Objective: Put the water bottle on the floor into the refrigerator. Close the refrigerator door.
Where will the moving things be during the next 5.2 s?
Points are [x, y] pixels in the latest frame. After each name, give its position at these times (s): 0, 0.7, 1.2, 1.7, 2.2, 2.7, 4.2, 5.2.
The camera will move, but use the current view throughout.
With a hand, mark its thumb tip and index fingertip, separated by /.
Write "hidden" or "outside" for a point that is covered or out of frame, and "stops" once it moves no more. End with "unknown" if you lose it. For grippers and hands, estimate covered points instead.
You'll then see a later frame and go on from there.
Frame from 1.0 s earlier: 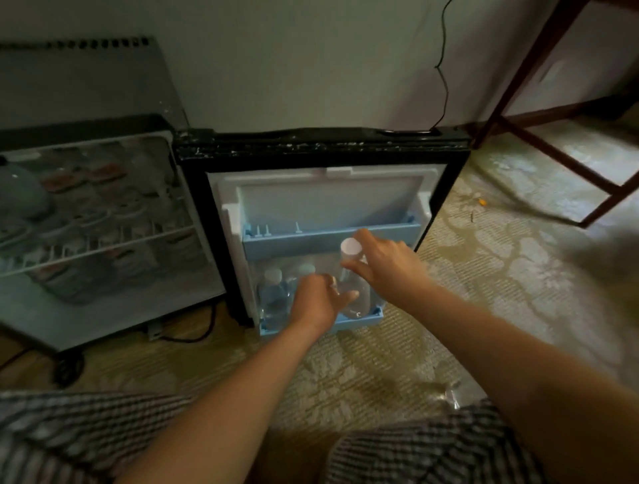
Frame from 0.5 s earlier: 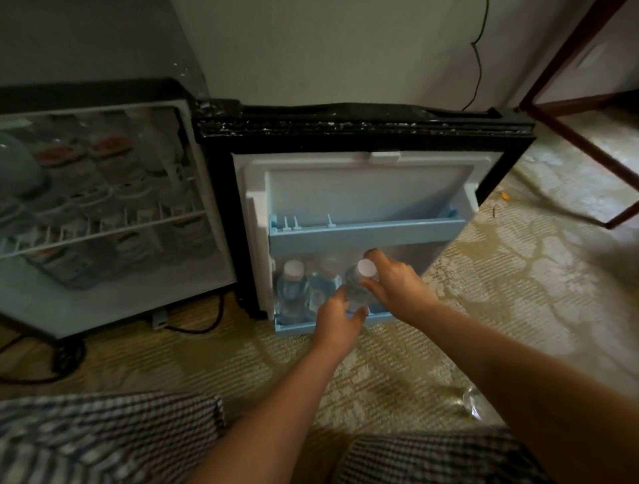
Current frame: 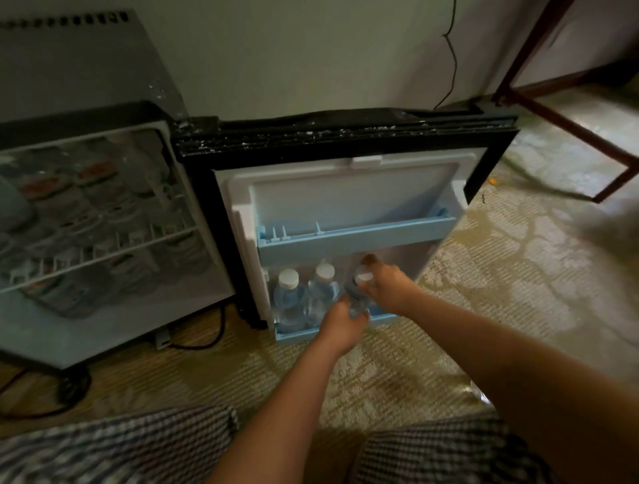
clear water bottle with white cap: [358, 293] [355, 271] stops
clear water bottle with white cap: [482, 393] [482, 393] [482, 393] [519, 383] [516, 366] [485, 282] [387, 264] [382, 260]
left hand: [368, 309]/[364, 295] [466, 306]/[452, 310] [605, 354]/[571, 343] [545, 393]/[528, 354] [526, 394]/[515, 347] [504, 309]/[479, 264] [397, 277]/[386, 261] [353, 294]/[338, 305]
right hand: [358, 283]/[363, 262] [482, 294]/[481, 285] [613, 356]/[605, 347] [539, 382]/[542, 366] [536, 358]/[536, 345] [503, 262]/[503, 252] [383, 251]/[389, 242] [390, 280]/[391, 272]

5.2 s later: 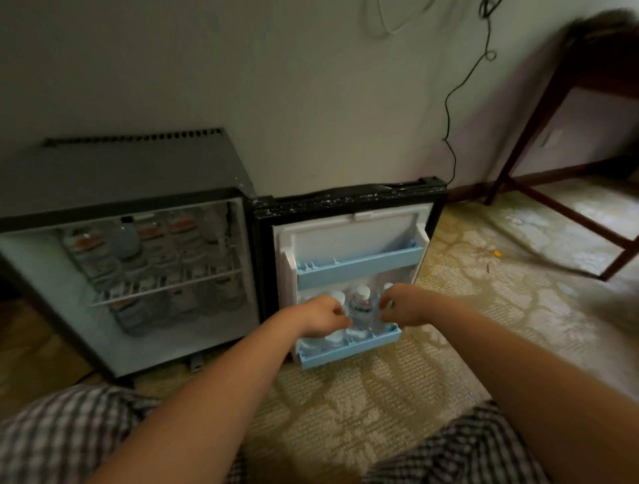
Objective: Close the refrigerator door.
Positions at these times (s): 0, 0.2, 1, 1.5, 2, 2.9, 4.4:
black mini fridge door with blue shelves: [351, 267] [351, 267] [351, 267] [347, 264] [354, 272] [263, 375] [178, 281]
left hand: [351, 319]/[341, 329] [342, 306]/[332, 307] [299, 240]/[289, 249] [331, 185]/[318, 196] [343, 193]/[327, 210] [236, 266]/[233, 237] outside
right hand: [379, 313]/[383, 310] [368, 299]/[372, 293] [346, 223]/[341, 226] [345, 177]/[347, 180] [358, 190]/[360, 203] [250, 297]/[259, 308] [119, 233]/[126, 245]

